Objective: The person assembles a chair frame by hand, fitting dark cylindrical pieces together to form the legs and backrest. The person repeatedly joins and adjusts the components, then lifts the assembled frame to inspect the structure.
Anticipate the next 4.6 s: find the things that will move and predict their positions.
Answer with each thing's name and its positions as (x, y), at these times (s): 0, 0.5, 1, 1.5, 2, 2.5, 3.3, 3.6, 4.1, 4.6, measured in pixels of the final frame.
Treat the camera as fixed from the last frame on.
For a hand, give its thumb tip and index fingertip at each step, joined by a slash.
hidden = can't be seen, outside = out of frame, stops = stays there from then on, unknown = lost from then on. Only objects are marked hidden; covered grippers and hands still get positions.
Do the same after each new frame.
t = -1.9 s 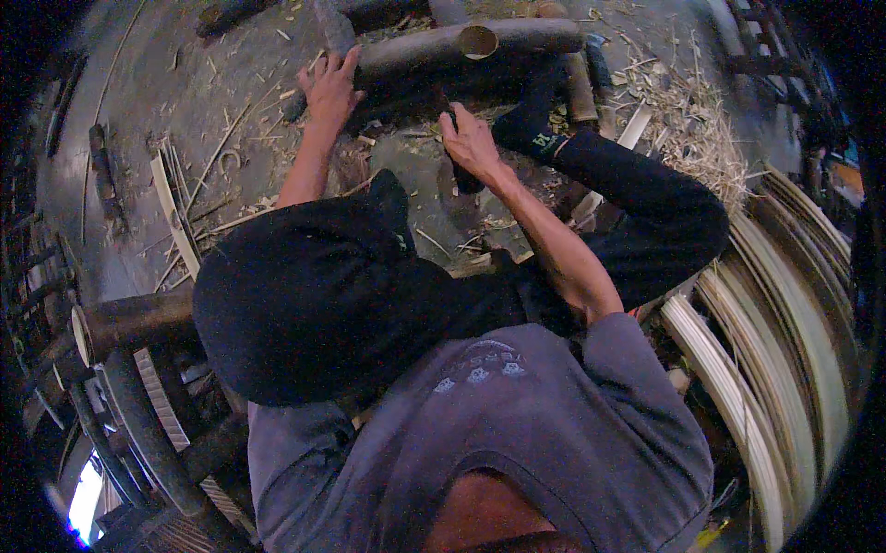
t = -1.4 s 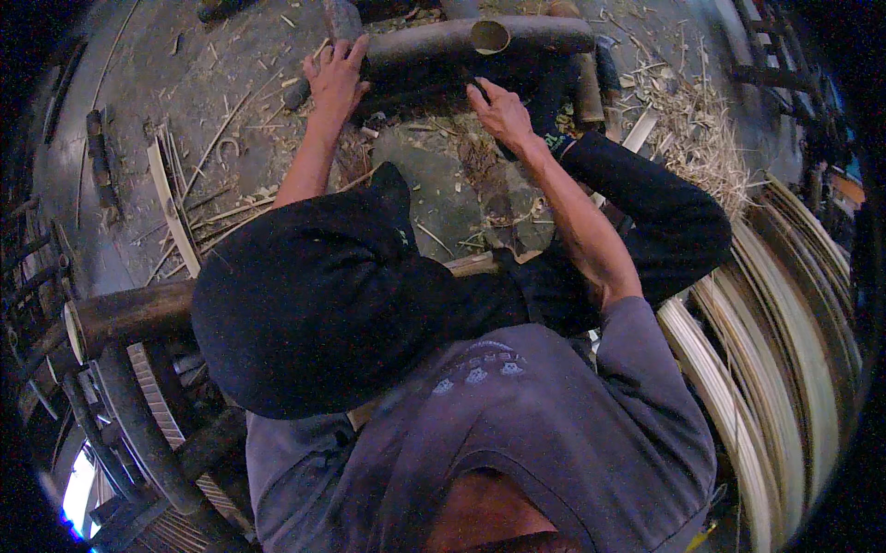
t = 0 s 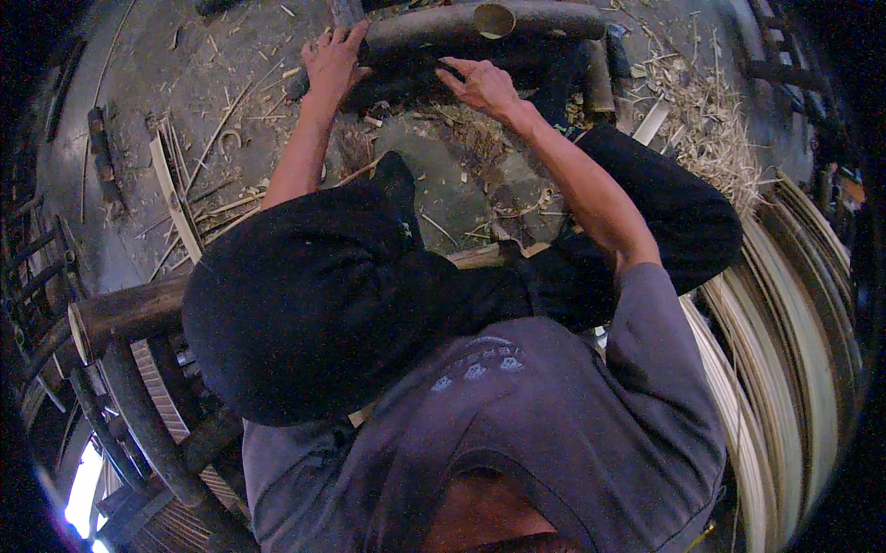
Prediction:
dark bamboo pole with a round hole: (479, 24) (480, 24) (477, 27) (476, 21) (477, 21) (475, 23) (477, 25) (474, 22) (478, 19) (456, 19)
dark-handled carving knife: (468, 83) (467, 80) (462, 73) (462, 73) (563, 62) (594, 62) (591, 70) (589, 68) (591, 64) (615, 69)
left hand: (361, 65)/(365, 21) (362, 66)/(365, 22) (357, 67)/(363, 23) (361, 72)/(363, 25) (361, 69)/(362, 24) (354, 74)/(359, 26) (355, 71)/(362, 23) (407, 56)/(394, 3) (485, 42)/(511, 0) (475, 33)/outside
right hand: (439, 75)/(442, 59) (441, 73)/(440, 57) (440, 75)/(434, 59) (443, 74)/(437, 65) (545, 48)/(562, 48) (603, 12)/(603, 40) (596, 19)/(597, 37) (592, 19)/(600, 36) (596, 16)/(597, 27) (607, 67)/(602, 51)

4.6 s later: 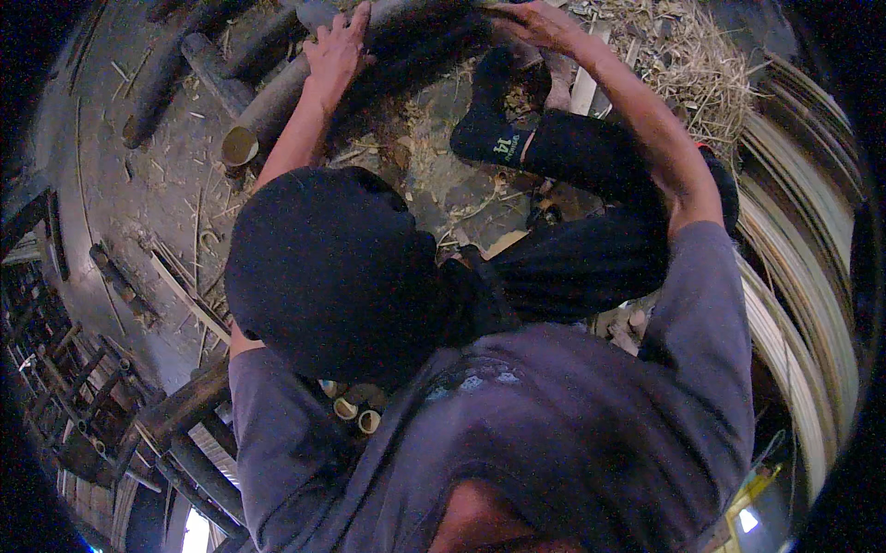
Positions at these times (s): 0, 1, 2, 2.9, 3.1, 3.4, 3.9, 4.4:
dark-handled carving knife: (512, 19) (489, 19) (493, 18) (492, 43) (472, 37) (464, 28) (455, 27) (451, 28)
right hand: (500, 22)/(490, 6) (482, 25)/(472, 14) (483, 27)/(478, 19) (484, 55)/(470, 44) (461, 53)/(452, 42) (449, 43)/(439, 26) stops

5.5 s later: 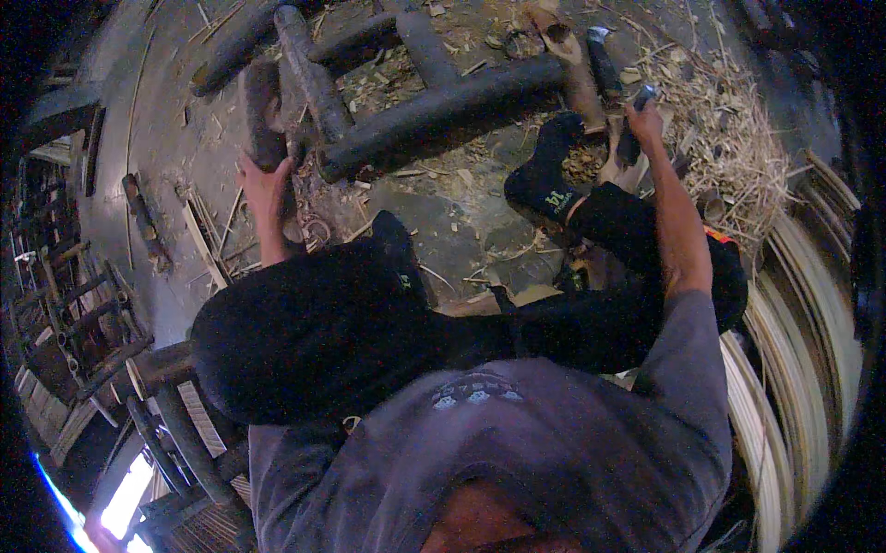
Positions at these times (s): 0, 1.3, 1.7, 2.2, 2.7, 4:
dark bamboo pole with a round hole: (264, 127) (257, 172) stops
dark-handled carving knife: (634, 127) (624, 109) stops
chisel with a thick black handle: (604, 66) (604, 66) (604, 66) (604, 66) (616, 79) (773, 274)
left hand: (291, 158)/(241, 148) (364, 172)/(349, 122) (355, 153)/(337, 116) (230, 148)/(227, 116) (345, 116)/(345, 88) (545, 70)/(555, 19)
right hand: (624, 101)/(646, 98) (466, 94)/(470, 78) unknown

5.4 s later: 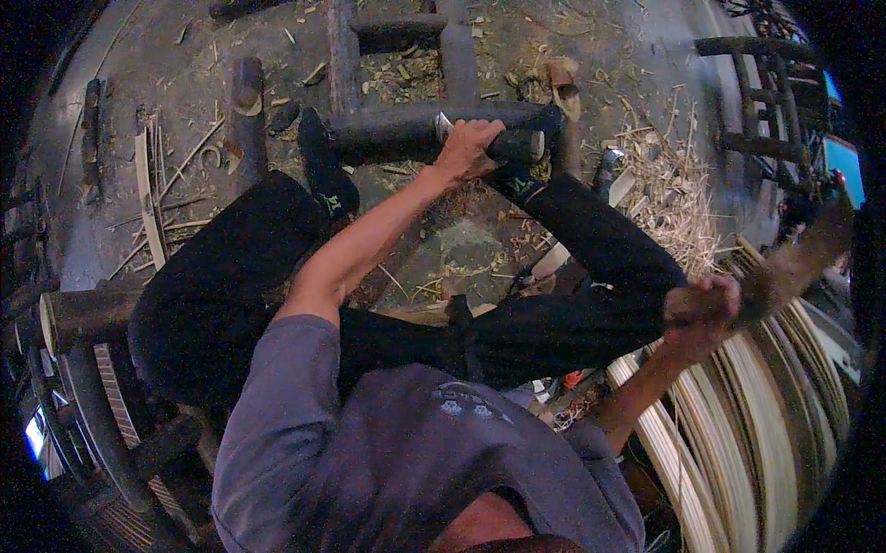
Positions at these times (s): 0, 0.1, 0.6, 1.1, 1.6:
chisel with a thick black handle: (496, 140) (495, 141) (488, 136) (486, 121) (482, 118)
wooden club mallet: (768, 279) (735, 243) (686, 203) (703, 212) (722, 201)
left hand: (497, 161)/(504, 131) (494, 161)/(501, 130) (495, 157)/(496, 122) (495, 142)/(491, 115) (486, 142)/(483, 106)
right hand: (730, 292)/(721, 278) (687, 262)/(689, 257) (635, 240)/(665, 233) (650, 229)/(670, 231) (649, 189)/(649, 190)

